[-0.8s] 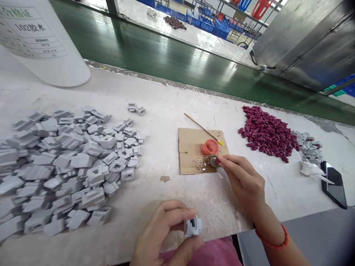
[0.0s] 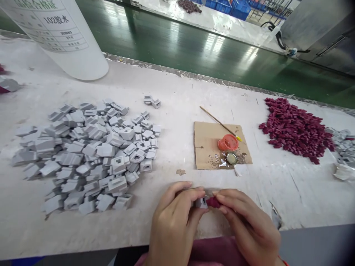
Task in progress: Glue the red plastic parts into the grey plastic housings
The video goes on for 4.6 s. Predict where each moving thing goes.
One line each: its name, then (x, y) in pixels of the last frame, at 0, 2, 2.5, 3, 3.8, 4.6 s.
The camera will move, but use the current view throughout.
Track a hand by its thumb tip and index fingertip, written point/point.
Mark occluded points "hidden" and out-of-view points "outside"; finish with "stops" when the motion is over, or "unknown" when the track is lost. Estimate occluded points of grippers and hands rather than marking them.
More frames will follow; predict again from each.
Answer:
grey plastic housing: (202, 202) (198, 34) stops
red plastic part: (213, 202) (202, 40) stops
grey plastic housing: (156, 104) (158, 99) (218, 195) (216, 200) (214, 207) (211, 206)
red plastic part: hidden hidden (303, 219) (260, 178) (236, 158) (223, 206)
left hand: (200, 202)/(203, 194) (162, 105)/(160, 102) (210, 205)/(223, 192) unknown

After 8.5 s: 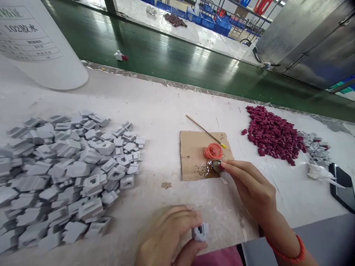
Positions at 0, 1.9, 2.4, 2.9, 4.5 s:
grey plastic housing: (200, 232) hidden hidden (173, 56) (173, 56)
right hand: (233, 172)/(221, 165) (273, 154)/(274, 150) unknown

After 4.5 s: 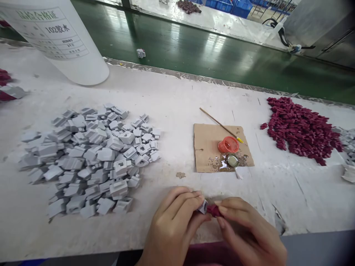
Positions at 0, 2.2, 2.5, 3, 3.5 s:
grey plastic housing: (203, 206) (197, 46) stops
red plastic part: (214, 211) (201, 49) stops
grey plastic housing: hidden (206, 227) (210, 207) (202, 202) (201, 200)
red plastic part: hidden (254, 168) (244, 162) (239, 161) (216, 201)
left hand: (206, 211)/(206, 203) (202, 232)/(209, 236) (209, 218)/(220, 207) (199, 206)/(205, 199) (196, 204)/(204, 197)
right hand: (222, 216)/(218, 213) (260, 175)/(255, 167) (254, 168)/(246, 159) (249, 167)/(240, 158) (225, 207)/(221, 202)

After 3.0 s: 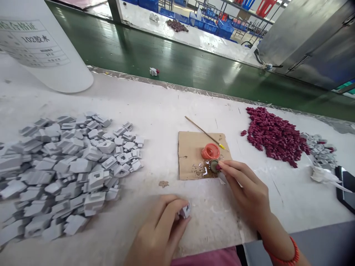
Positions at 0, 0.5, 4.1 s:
grey plastic housing: (185, 211) (183, 209) (154, 74)
red plastic part: (219, 167) (195, 208) (159, 75)
right hand: (229, 172)/(219, 164) (205, 214)/(201, 209) (231, 173)/(220, 162)

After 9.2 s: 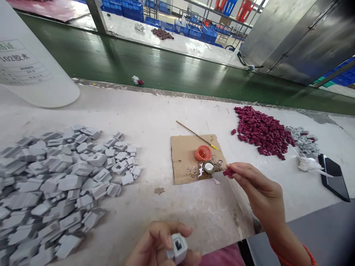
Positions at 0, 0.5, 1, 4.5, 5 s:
grey plastic housing: hidden hidden (178, 229) (144, 83) (144, 83)
red plastic part: (229, 172) (213, 168) (216, 185) (149, 84) (149, 84)
red plastic part: hidden hidden hidden (222, 171) (211, 167)
right hand: (234, 176)/(230, 169) (221, 171)/(211, 166) (222, 190)/(217, 182) (226, 174)/(221, 164) (221, 172)/(209, 163)

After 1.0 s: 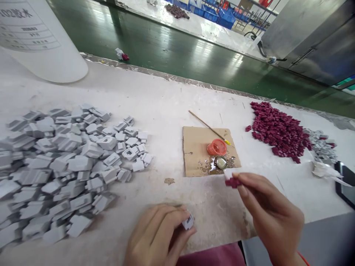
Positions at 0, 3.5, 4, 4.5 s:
grey plastic housing: (188, 221) (162, 61) stops
red plastic part: (233, 183) (167, 63) stops
red plastic part: hidden (239, 169) (226, 163) (225, 196)
right hand: (237, 188)/(235, 179) (242, 172)/(239, 160) (236, 169)/(227, 159) (229, 197)/(228, 190)

